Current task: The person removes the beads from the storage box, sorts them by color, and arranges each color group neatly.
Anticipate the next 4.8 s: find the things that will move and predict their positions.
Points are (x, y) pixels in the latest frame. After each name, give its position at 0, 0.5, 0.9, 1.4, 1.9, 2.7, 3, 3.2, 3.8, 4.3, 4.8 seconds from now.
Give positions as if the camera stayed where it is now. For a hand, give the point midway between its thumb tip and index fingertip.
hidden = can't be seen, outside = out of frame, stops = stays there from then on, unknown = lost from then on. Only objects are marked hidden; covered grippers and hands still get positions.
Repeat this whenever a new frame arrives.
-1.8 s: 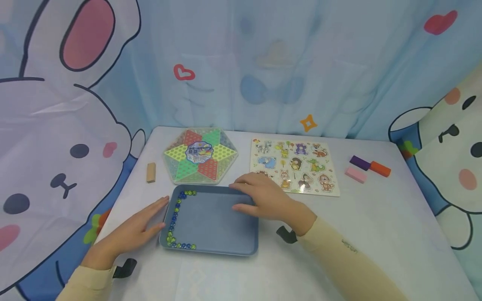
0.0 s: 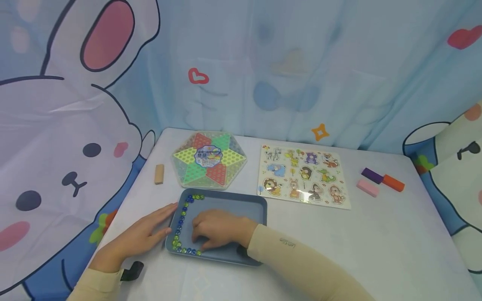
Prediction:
green glass bead: (199, 253) (197, 252) (199, 246) (205, 226) (221, 209) (273, 194) (285, 198) (290, 203) (292, 213) (290, 215) (290, 216)
right hand: (205, 248) (204, 253) (206, 248) (213, 229) (229, 211) (281, 197) (293, 202) (298, 206) (299, 216) (297, 218) (300, 211)

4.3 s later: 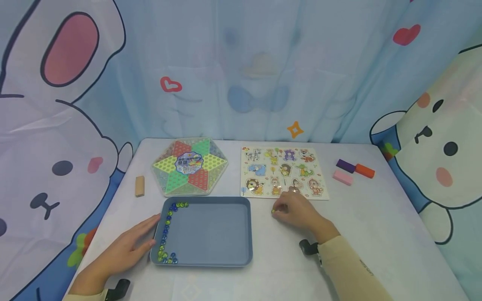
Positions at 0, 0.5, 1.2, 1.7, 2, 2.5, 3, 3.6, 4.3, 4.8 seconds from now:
blue glass bead: (173, 255) (173, 255) (173, 255) (173, 255) (173, 255) (173, 255) (174, 257) (175, 257) (182, 249) (201, 218)
right hand: (280, 213) (283, 207) (257, 199) (210, 215) (194, 234) (185, 253) (183, 258) (184, 259) (190, 249) (207, 222)

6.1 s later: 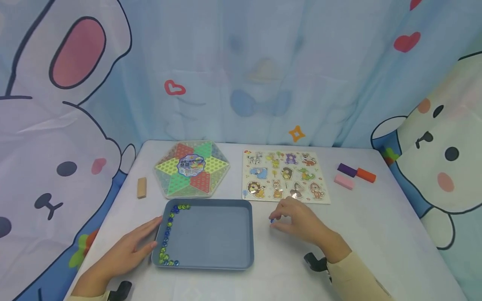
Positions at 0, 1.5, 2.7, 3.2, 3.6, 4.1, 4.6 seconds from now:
blue glass bead: (272, 221) (279, 244) stops
right hand: (278, 224) (287, 230) (207, 228) (193, 252) (188, 260) (185, 262) (184, 262)

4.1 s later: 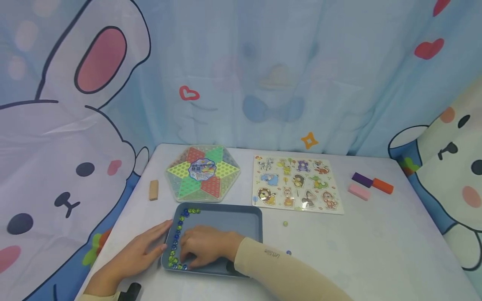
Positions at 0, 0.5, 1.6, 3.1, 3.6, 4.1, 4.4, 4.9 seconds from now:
blue glass bead: (185, 267) (185, 264) (224, 218) (300, 245) (298, 252) (296, 253) stops
right hand: (193, 267) (192, 266) (230, 221) (305, 248) (303, 256) (301, 257) (301, 257) (307, 242)

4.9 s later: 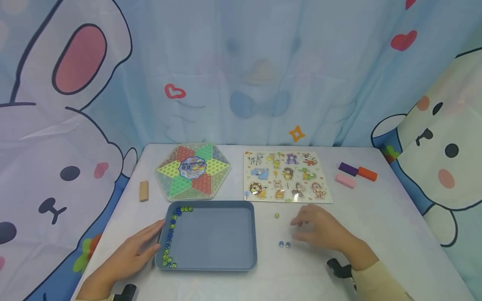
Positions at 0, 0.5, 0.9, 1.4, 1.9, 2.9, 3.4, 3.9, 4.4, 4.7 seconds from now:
green glass bead: (174, 265) (174, 265) (174, 265) (174, 265) (174, 265) (182, 263) (200, 236) (231, 214) (264, 204) (276, 207)
right hand: (298, 232) (270, 206) (225, 216) (194, 244) (189, 261) (190, 263) (207, 237) (238, 214) (271, 206) (282, 209)

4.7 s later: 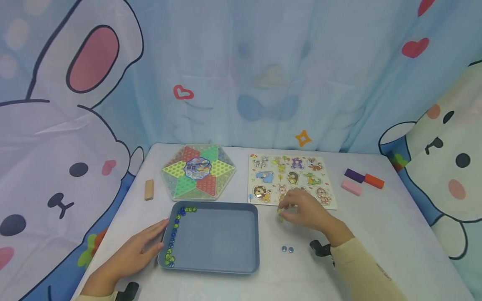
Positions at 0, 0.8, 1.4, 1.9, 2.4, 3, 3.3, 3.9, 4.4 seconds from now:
green glass bead: (279, 211) (286, 220) stops
right hand: (286, 213) (293, 222) (293, 214) (259, 210) (212, 230) (190, 257) (187, 263) stops

